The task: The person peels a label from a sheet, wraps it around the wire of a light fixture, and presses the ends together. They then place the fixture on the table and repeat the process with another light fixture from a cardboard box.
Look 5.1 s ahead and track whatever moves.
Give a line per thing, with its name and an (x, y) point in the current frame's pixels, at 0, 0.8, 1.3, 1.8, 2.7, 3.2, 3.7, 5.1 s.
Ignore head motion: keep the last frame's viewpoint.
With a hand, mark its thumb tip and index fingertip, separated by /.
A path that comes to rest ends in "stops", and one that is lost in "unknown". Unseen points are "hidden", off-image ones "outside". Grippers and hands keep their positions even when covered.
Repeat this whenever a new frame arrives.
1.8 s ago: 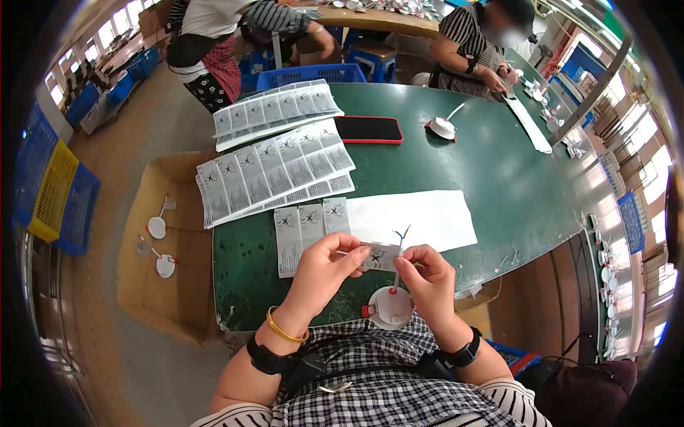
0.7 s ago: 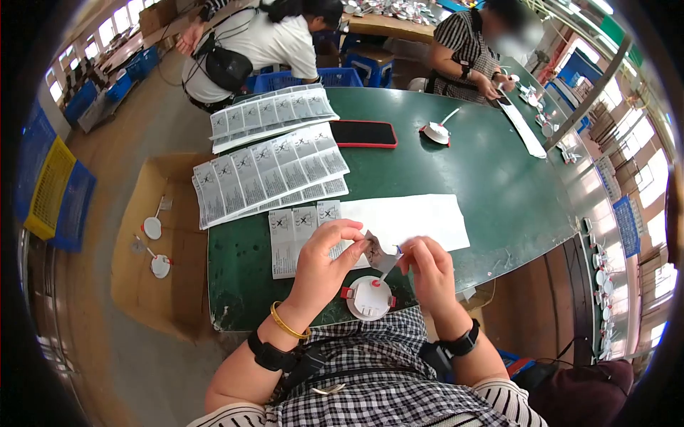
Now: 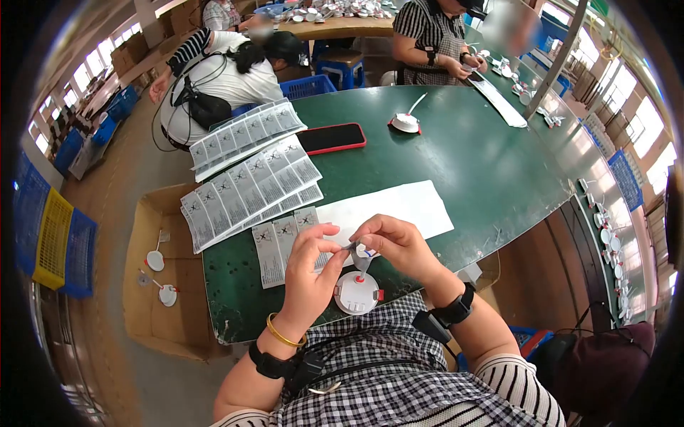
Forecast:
white round light fixture with wire and red clips: (357, 292) (371, 269) (367, 266) (366, 267) (376, 263) (377, 259) (383, 260) (389, 276)
silver printed label: (361, 255) (355, 230) (349, 221) (345, 219) (356, 219) (362, 220) (368, 223) (376, 233)
left hand: (342, 254)/(334, 252) (336, 235)/(336, 235) (335, 225)/(334, 225) (333, 223)/(332, 223) (342, 221)/(341, 224) (348, 223)/(345, 225) (355, 224)/(352, 227) (360, 232)/(358, 236)
right hand: (365, 239)/(359, 238) (395, 236)/(418, 203) (372, 226)/(377, 220) (364, 225)/(370, 221) (374, 220)/(377, 220) (381, 221)/(382, 221) (387, 226)/(388, 225) (398, 231)/(396, 236)

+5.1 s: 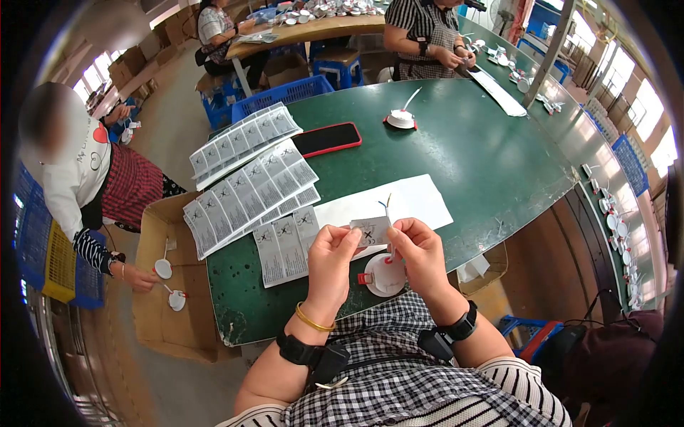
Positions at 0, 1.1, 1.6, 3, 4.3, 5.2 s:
white round light fixture with wire and red clips: (385, 274) (403, 280) (407, 286) (424, 268) (418, 260) (430, 250)
silver printed label: (370, 232) (380, 243) (379, 254) (389, 245) (386, 246) (401, 246)
left hand: (354, 232)/(353, 236) (373, 240)/(372, 240) (374, 242)/(372, 247) (355, 235)/(360, 237) (368, 256)/(369, 258) (383, 265)/(377, 268)
right hand: (392, 229)/(390, 234) (400, 238)/(397, 243) (397, 246)/(396, 251) (410, 241)/(408, 241) (403, 236)/(403, 222) (399, 277)/(406, 271)

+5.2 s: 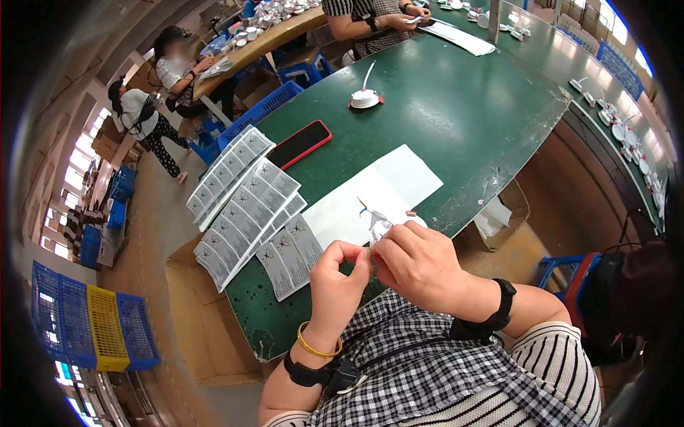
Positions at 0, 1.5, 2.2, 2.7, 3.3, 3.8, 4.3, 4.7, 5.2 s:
white round light fixture with wire and red clips: (410, 225) (408, 225) (404, 225) (406, 234) (408, 235) (397, 227) (396, 237) (389, 234) (380, 247)
silver printed label: (378, 230) (387, 227) (385, 226) (391, 230) (399, 224) (382, 229) (383, 231) (376, 232) (375, 233)
left hand: (367, 253)/(363, 258) (380, 247)/(376, 252) (375, 249)/(374, 251) (384, 251)/(382, 251) (371, 247)/(374, 249) (380, 249)/(374, 252) (369, 248)/(362, 251) (367, 249)/(361, 251) (343, 248)/(342, 248)
right hand: (384, 261)/(387, 255) (392, 258)/(401, 254) (396, 256)/(398, 245) (399, 256)/(405, 251) (412, 232)/(411, 238) (392, 245)/(397, 242) (408, 225)/(409, 223) (388, 246)/(392, 237) (406, 222)/(408, 214)

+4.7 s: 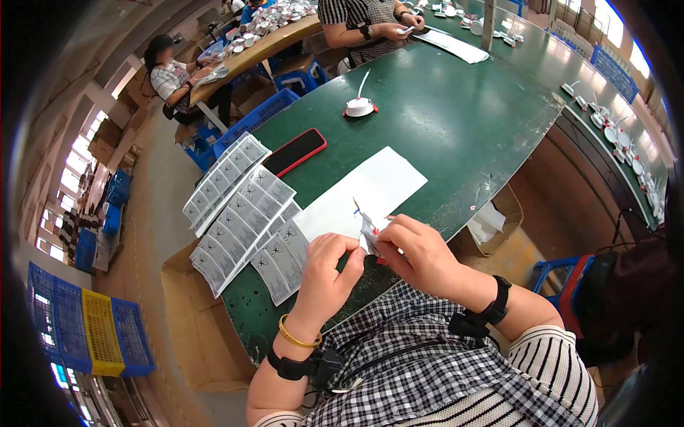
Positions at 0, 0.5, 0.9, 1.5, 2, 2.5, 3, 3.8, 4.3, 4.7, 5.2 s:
white round light fixture with wire and red clips: (383, 239) (373, 252) (385, 249) (386, 260) (390, 261) (388, 267) (389, 262) (385, 268) stops
left hand: (361, 254)/(355, 255) (338, 253)/(336, 253) (319, 245)/(317, 244) (317, 246)/(317, 242) (309, 249)/(309, 247) (373, 263)/(355, 256) (342, 244)/(340, 243) (343, 239)/(340, 241) (345, 239)/(340, 241) (346, 237)/(342, 240) (348, 233)/(343, 234)
right hand: (382, 251)/(386, 242) (399, 228)/(400, 220) (410, 222)/(412, 213) (379, 214)/(370, 216) (377, 240)/(377, 233) (383, 241)/(384, 232) (384, 239)/(382, 235) (386, 237)/(381, 236) stops

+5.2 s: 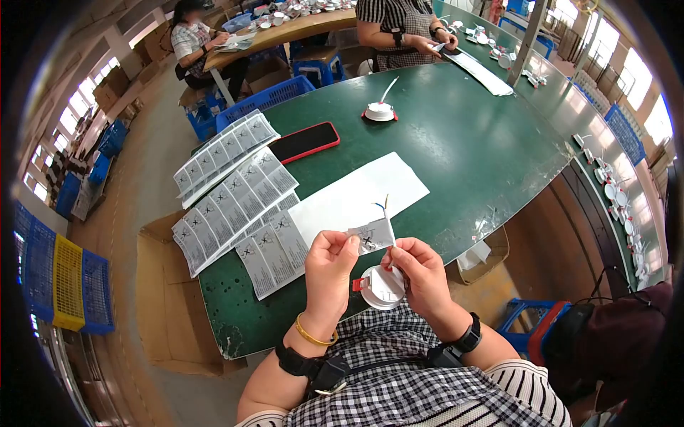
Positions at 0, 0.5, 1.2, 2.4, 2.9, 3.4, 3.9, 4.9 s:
white round light fixture with wire and red clips: (383, 286) (385, 284) (391, 286) (399, 290) (404, 275) (402, 290) (405, 292) (413, 293)
silver printed label: (370, 237) (372, 236) (381, 235) (391, 242) (388, 242) (387, 242) (404, 237) (408, 241)
left hand: (354, 240)/(348, 241) (352, 239)/(341, 228) (369, 238)/(374, 232) (391, 239)/(391, 238) (381, 227)/(383, 224) (377, 253)/(381, 249) (357, 245)/(366, 249) (340, 235)/(345, 244)

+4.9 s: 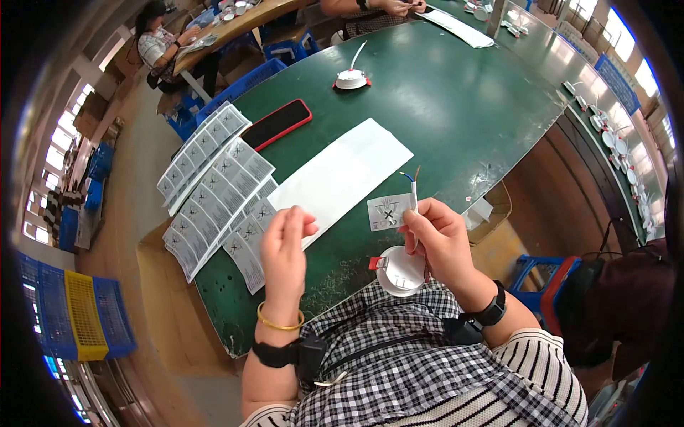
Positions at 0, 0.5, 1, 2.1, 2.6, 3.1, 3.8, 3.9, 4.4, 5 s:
white round light fixture with wire and red clips: (402, 270) (363, 249) (358, 272) (335, 286) (357, 285) (377, 283) (373, 262) (375, 261) (366, 273) (369, 284)
silver printed label: (389, 212) (357, 204) (338, 225) (317, 251) (315, 261) (325, 235) (341, 238) (344, 230) (343, 232) (347, 236)
left hand: (313, 217)/(323, 225) (363, 232)/(354, 223) (316, 245)/(319, 233) (288, 247)/(290, 271) (285, 249)/(294, 244) (324, 237)/(322, 217) (334, 228)/(337, 225) (327, 229)/(334, 224) (333, 248)/(340, 241) (341, 258)/(350, 255)
right hand: (403, 218)/(397, 221) (366, 249)/(365, 203) (357, 220)/(347, 200) (335, 246)/(336, 253) (338, 268)/(339, 254) (366, 242)/(359, 253) (359, 228)/(361, 224) (365, 221)/(365, 218) (356, 231)/(360, 236) (360, 234)/(363, 241)

